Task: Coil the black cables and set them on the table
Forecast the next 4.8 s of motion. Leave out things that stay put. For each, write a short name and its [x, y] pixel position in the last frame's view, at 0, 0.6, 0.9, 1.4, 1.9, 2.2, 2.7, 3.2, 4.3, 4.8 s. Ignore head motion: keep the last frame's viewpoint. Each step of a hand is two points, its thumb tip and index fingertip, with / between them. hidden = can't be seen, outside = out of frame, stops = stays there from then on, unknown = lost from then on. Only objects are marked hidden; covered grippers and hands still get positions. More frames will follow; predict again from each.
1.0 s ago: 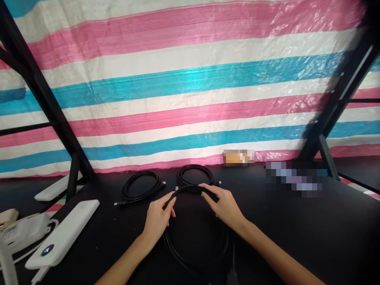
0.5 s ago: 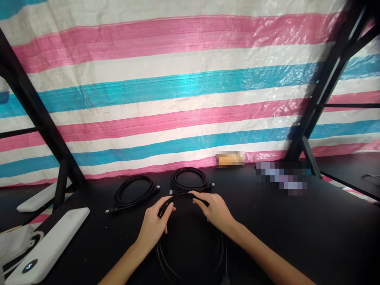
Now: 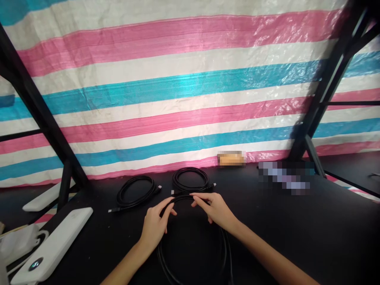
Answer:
black cable: [194, 241] [193, 240] [193, 241] [187, 225] [194, 192] [194, 194] [183, 185] [183, 190] [185, 203] [181, 217]
left hand: [173, 204]/[175, 198] [174, 203]/[176, 198] [176, 205]/[178, 204] [168, 196]/[166, 206] [177, 203]/[182, 199] [184, 211]/[193, 213] [174, 201]/[173, 198] [178, 206]/[178, 200] [164, 193]/[171, 199] [160, 190]/[167, 197]
right hand: [195, 197]/[190, 197] [196, 201]/[188, 196] [196, 201]/[187, 197] [199, 192]/[194, 198] [216, 180]/[228, 194] [213, 182]/[225, 195] [194, 193]/[196, 207] [191, 197]/[189, 206] [196, 196]/[204, 212] [192, 200]/[195, 213]

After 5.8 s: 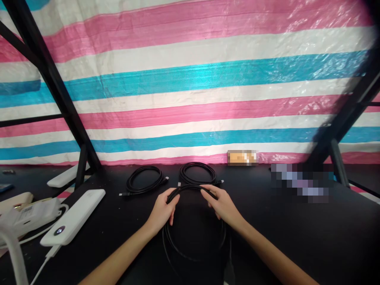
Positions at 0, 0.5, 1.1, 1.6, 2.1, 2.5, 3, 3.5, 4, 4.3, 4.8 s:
black cable: [195, 226] [198, 220] [196, 190] [193, 179] [195, 174] [195, 173] [195, 173] [197, 175] [196, 173] [191, 174] [197, 189]
left hand: [182, 195]/[183, 189] [186, 198]/[187, 190] [184, 195]/[182, 196] [184, 183]/[184, 184] [190, 180]/[187, 180] [186, 182]/[177, 173] [207, 238]/[202, 253] [183, 173]/[174, 171] [184, 173]/[178, 168] [183, 163]/[178, 155] [199, 158]/[196, 169]

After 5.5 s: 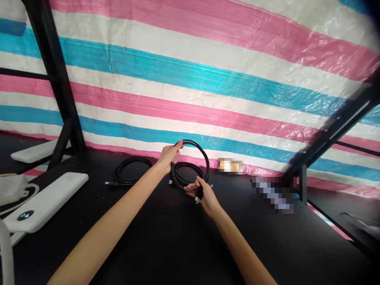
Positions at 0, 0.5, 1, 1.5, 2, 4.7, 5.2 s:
left hand: [183, 140]/[182, 149] [180, 154]/[178, 156] [178, 166]/[175, 165] [174, 168]/[173, 167] [175, 163]/[172, 158] unknown
right hand: [196, 177]/[198, 186] [195, 180]/[193, 183] [198, 179]/[197, 177] [199, 179]/[200, 181] [208, 180]/[213, 173] unknown

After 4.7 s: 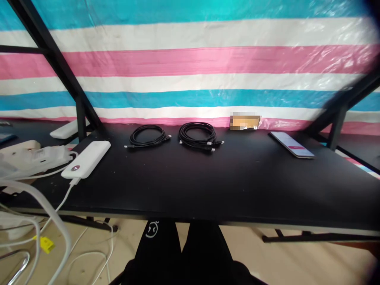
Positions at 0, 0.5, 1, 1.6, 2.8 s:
black cable: [148, 136] [148, 136] [148, 136] [159, 174] outside

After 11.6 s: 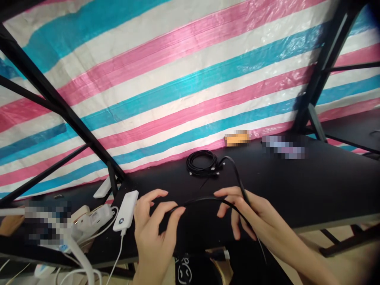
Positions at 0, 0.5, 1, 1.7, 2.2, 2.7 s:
black cable: [211, 198] [219, 211] [244, 231] [241, 170] [225, 155] [218, 189]
left hand: [175, 204]/[178, 208] [112, 216]/[118, 223] [126, 231]/[140, 232] [158, 215]/[159, 217] [135, 201]/[141, 203] [171, 199]/[157, 183]
right hand: [232, 194]/[216, 193] [365, 194]/[338, 196] [346, 214]/[312, 198] [305, 176]/[295, 180] [279, 182]/[267, 176] [240, 214]/[235, 228]

